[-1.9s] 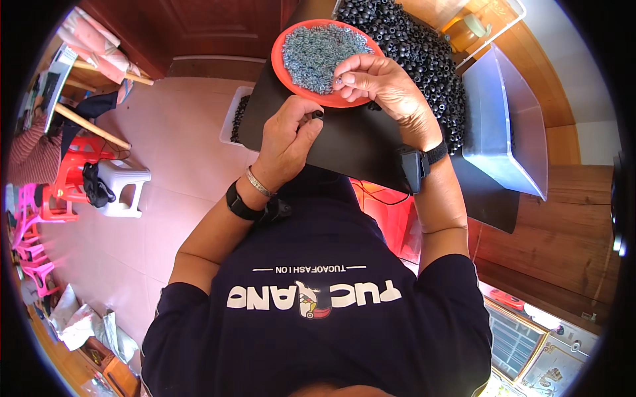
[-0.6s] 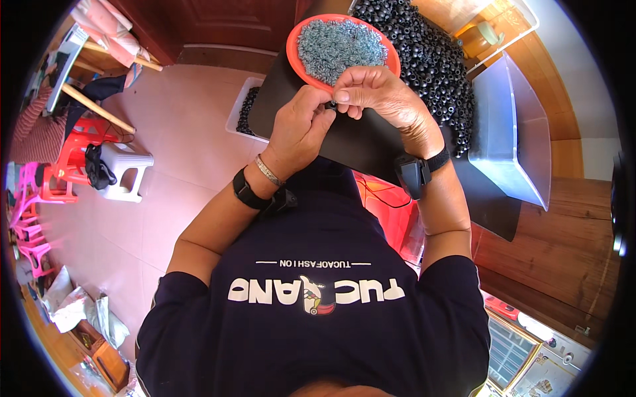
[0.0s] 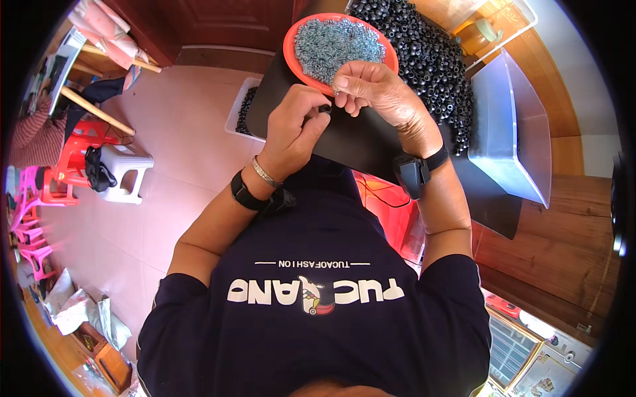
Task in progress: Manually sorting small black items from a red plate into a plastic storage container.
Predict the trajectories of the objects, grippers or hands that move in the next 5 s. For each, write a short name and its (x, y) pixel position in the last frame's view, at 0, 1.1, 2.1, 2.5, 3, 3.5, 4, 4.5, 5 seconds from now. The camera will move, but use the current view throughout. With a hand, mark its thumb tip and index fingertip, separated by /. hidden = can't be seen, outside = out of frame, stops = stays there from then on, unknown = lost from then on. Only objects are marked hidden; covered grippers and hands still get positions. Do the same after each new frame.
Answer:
small metal spring: (335, 91) (328, 96) (347, 77) (355, 70) (335, 86) hidden hidden hidden hidden
right hand: (336, 81)/(335, 93) (335, 89)/(326, 94) (382, 53)/(368, 47) (366, 60)/(356, 56) (344, 81)/(342, 79) (326, 103)/(329, 102) (340, 85)/(340, 91) (360, 85)/(356, 83) (440, 116)/(444, 115)

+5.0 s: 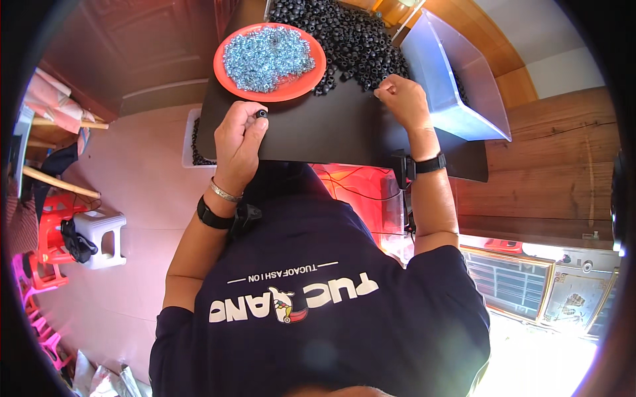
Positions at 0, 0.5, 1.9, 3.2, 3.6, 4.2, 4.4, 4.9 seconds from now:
black plastic barrel piece: (261, 114) (262, 115) (275, 117) (275, 121) hidden hidden hidden hidden
left hand: (262, 120)/(262, 112) (264, 120)/(264, 113) (274, 124)/(274, 111) (278, 126)/(276, 115) (278, 128)/(276, 117) (283, 126)/(282, 113) stops
right hand: (379, 91)/(382, 89) (379, 99)/(377, 93) (310, 111)/(305, 110) (280, 114)/(278, 105) (281, 115)/(280, 106) (459, 46)/(462, 43) (469, 44)/(472, 39) (331, 85)/(332, 72)

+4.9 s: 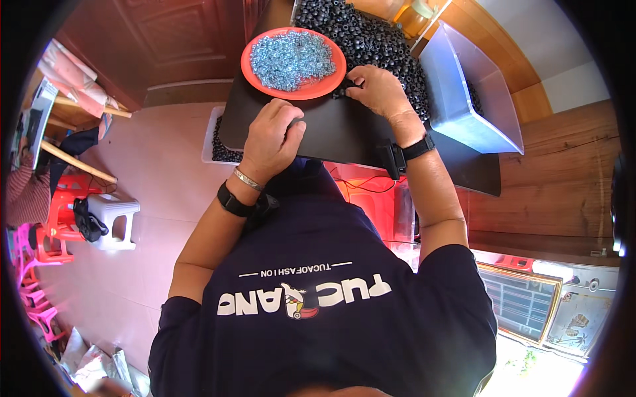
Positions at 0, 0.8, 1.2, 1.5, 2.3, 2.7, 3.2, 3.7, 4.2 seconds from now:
black plastic barrel piece: hidden (360, 67) (308, 104) (295, 117) (297, 120) (290, 111) stops
small metal spring: hidden hidden hidden hidden hidden hidden hidden (301, 93) (289, 106)
left hand: (301, 124)/(299, 116) (300, 124)/(299, 116) (296, 120)/(295, 104) (296, 122)/(297, 107) (300, 126)/(298, 114) (291, 121)/(290, 109) (290, 119)/(289, 107) stops
right hand: (350, 90)/(351, 78) (364, 68)/(359, 66) (319, 97)/(304, 108) (302, 116)/(296, 118) (308, 116)/(301, 122) (324, 78)/(321, 73) (313, 75)/(313, 73) (303, 86)/(300, 87) (292, 103)/(288, 103)

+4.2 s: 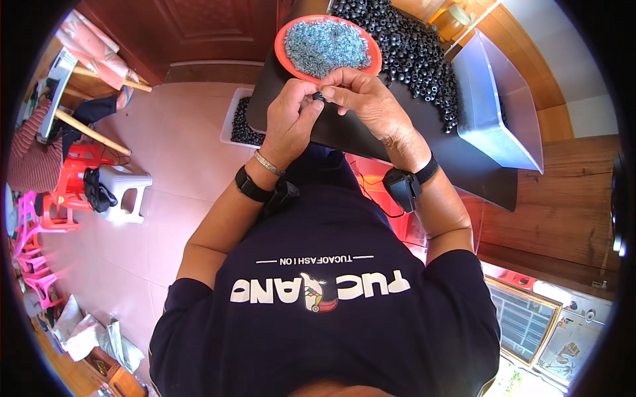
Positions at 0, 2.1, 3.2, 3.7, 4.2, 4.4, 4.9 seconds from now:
black plastic barrel piece: (318, 96) (321, 100) (322, 102) (325, 103) (329, 107) stops
small black plastic plunger: hidden (370, 99) (354, 101) (342, 104) (334, 108) hidden hidden
left hand: (318, 103)/(317, 92) (320, 108)/(320, 97) (322, 110)/(322, 98) (324, 111)/(325, 99) (330, 115)/(329, 104) stops
right hand: (325, 91)/(320, 91) (378, 102)/(366, 95) (363, 98)/(355, 97) (348, 105)/(343, 100) (343, 111)/(335, 104) (340, 110)/(335, 103) (339, 106)/(327, 97)

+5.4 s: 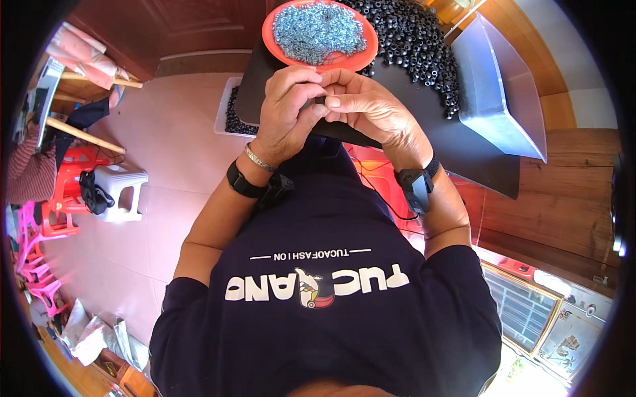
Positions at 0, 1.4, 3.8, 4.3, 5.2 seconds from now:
black plastic barrel piece: hidden hidden hidden (396, 61) (318, 94)
right hand: (330, 95)/(318, 83) (334, 95)/(324, 86) (407, 78)/(411, 76) (402, 69)/(395, 57) (332, 90)/(318, 88)

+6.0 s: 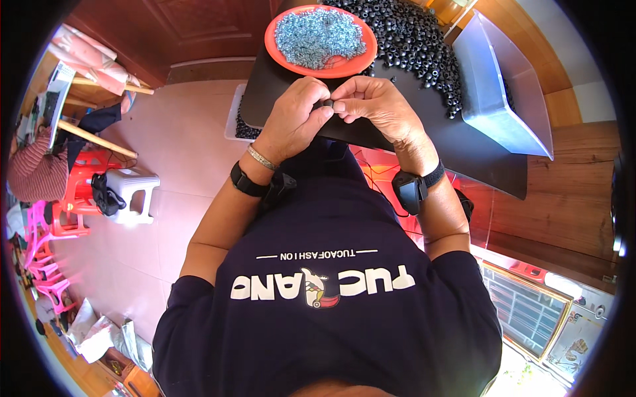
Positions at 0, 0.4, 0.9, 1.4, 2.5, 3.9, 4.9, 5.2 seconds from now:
black plastic barrel piece: (327, 103) (328, 109) (330, 105) (324, 97) (320, 94) (319, 96) (309, 88) hidden
left hand: (328, 111)/(323, 101) (332, 118)/(329, 107) (331, 115)/(328, 104) (323, 105)/(325, 95) (322, 104)/(320, 94) (319, 104)/(319, 95) (313, 96)/(311, 85) (311, 97)/(310, 87)
right hand: (334, 104)/(334, 101) (340, 109)/(337, 104) (342, 107)/(340, 102) (394, 79)/(389, 72) (337, 59)/(333, 57) (337, 61)/(333, 58) (316, 88)/(315, 86) (305, 94)/(304, 86)

